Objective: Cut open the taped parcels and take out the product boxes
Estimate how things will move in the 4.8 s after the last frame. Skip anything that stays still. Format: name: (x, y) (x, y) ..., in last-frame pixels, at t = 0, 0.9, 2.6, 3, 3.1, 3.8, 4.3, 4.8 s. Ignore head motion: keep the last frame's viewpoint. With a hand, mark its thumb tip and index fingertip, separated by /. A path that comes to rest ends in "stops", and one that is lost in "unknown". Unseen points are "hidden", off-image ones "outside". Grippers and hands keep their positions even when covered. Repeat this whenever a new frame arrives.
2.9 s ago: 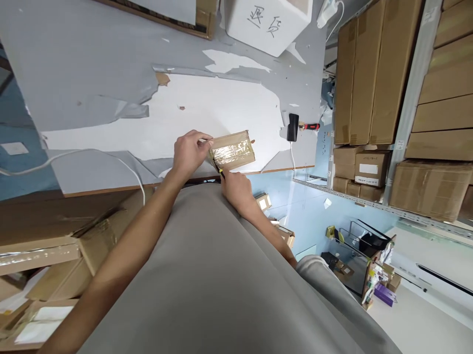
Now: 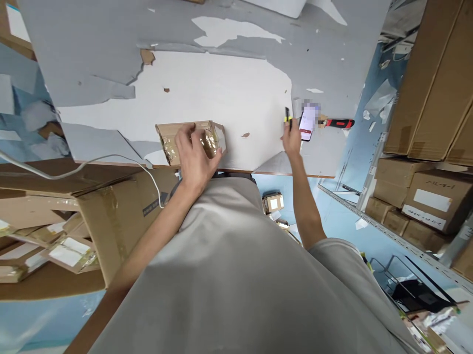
small taped cardboard parcel with white label: (189, 142) (208, 138) (209, 140) (199, 138) (198, 139) (206, 143) stops
black and yellow utility knife: (287, 116) (248, 147) (250, 145) (245, 149) (243, 151) (231, 149) (193, 153) (185, 153)
left hand: (224, 146)/(208, 131) (185, 142)/(182, 130) (185, 142)/(184, 134) (173, 141)/(171, 133) (169, 142)/(166, 133) (188, 143)/(191, 136) (184, 127)/(184, 126) (182, 126)/(185, 128)
right hand: (280, 121)/(278, 122) (242, 140)/(242, 143) (254, 150)/(252, 145) unknown

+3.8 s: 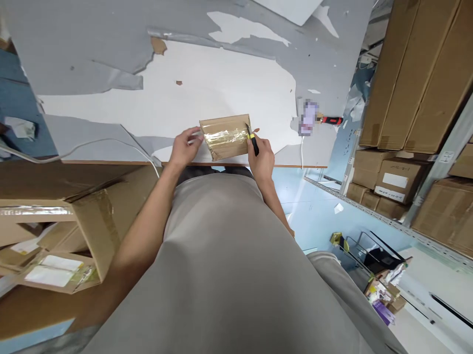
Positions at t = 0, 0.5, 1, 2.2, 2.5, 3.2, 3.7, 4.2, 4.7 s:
small taped cardboard parcel with white label: (225, 137) (232, 134) (231, 135) (228, 135) (232, 136) (228, 138) (228, 127) stops
black and yellow utility knife: (253, 142) (222, 146) (215, 146) (246, 146) (254, 137) (257, 137) (258, 143) (255, 140) (252, 134)
left hand: (204, 137)/(204, 130) (210, 121)/(207, 119) (211, 119)/(209, 122) (209, 138)/(206, 118) (216, 143)/(212, 122) (233, 167)/(205, 123) (230, 145)/(202, 107) (233, 125)/(214, 108) (235, 125)/(215, 111)
right hand: (250, 141)/(249, 131) (218, 150)/(220, 138) (215, 153)/(219, 141) (243, 149)/(247, 133) (252, 139)/(257, 124) (252, 136)/(249, 134) (253, 143)/(248, 148) (254, 142)/(255, 129) (249, 138)/(256, 126)

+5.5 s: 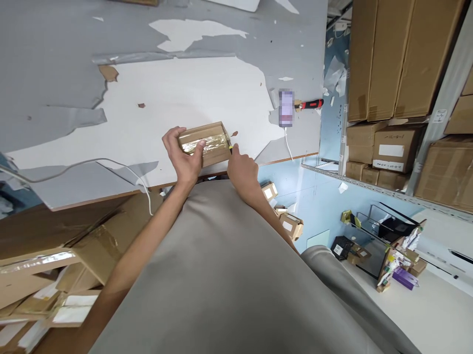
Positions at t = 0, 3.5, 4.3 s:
black and yellow utility knife: (231, 148) (258, 139) (258, 139)
left hand: (206, 141)/(186, 129) (195, 163)/(182, 143) (189, 160)/(189, 147)
right hand: (236, 161)/(236, 145) (224, 114)/(232, 116) (229, 159)/(230, 133)

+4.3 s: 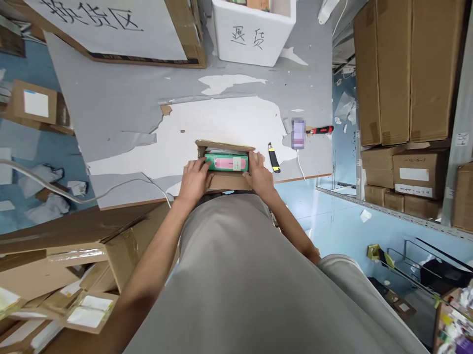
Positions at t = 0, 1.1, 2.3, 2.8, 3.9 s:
small taped cardboard parcel with white label: (226, 165) (230, 160) (234, 156) stops
green and pink product box: (226, 162) (231, 159) (179, 146) (177, 138) (152, 116)
left hand: (212, 173)/(213, 163) (210, 164)/(222, 155) (145, 98)/(165, 94) (139, 89)/(145, 92) (108, 73)/(124, 77)
right hand: (245, 174)/(248, 152) (246, 170)/(246, 148) (198, 162)/(200, 157) (187, 170)/(189, 142) unknown

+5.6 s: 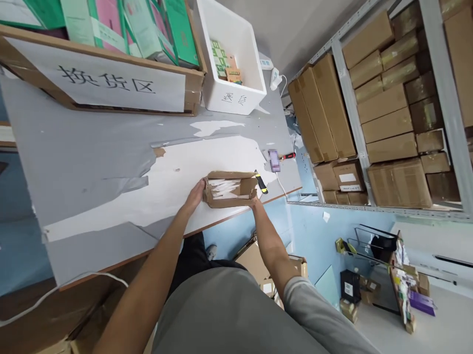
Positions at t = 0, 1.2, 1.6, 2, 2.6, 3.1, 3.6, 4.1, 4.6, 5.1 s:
small taped cardboard parcel with white label: (230, 189) outside hidden hidden hidden hidden hidden hidden hidden hidden
cardboard parcel with yellow tape and white labels: hidden hidden hidden outside outside outside outside outside (126, 250) (143, 226)
left hand: (204, 179)/(206, 178) (301, 343)/(294, 339) (264, 262)/(256, 262) (199, 245)/(195, 244) (114, 348)/(118, 335) outside outside outside (102, 298)/(90, 279) (123, 269)/(116, 259)

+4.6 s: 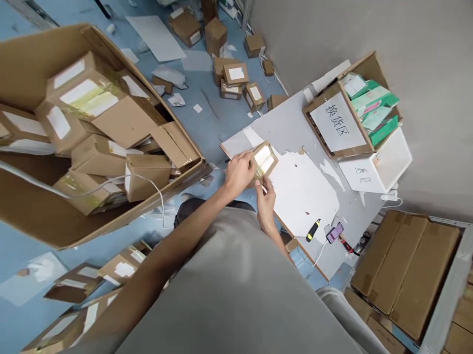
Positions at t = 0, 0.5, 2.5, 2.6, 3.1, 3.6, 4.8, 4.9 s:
brown cardboard parcel with clear tape seam: (176, 145) (176, 145) (156, 147) (154, 148) (167, 109) (257, 148) (232, 147) (232, 147)
brown cardboard parcel with white end label: (146, 175) (146, 175) (146, 175) (146, 175) (146, 175) (146, 175) (118, 163) (121, 154)
left hand: (250, 162)/(255, 153) (247, 165)/(250, 159) (169, 162)/(169, 162) (169, 162)/(169, 162) (164, 136)/(166, 126) (248, 154)/(248, 141) (106, 173)/(104, 169) (102, 167)/(101, 162)
right hand: (256, 181)/(259, 173) (253, 174)/(258, 168) (167, 154)/(179, 150) (165, 153)/(177, 149) (185, 141)/(192, 122) (248, 166)/(249, 165) (133, 153)/(147, 149) (138, 148)/(151, 144)

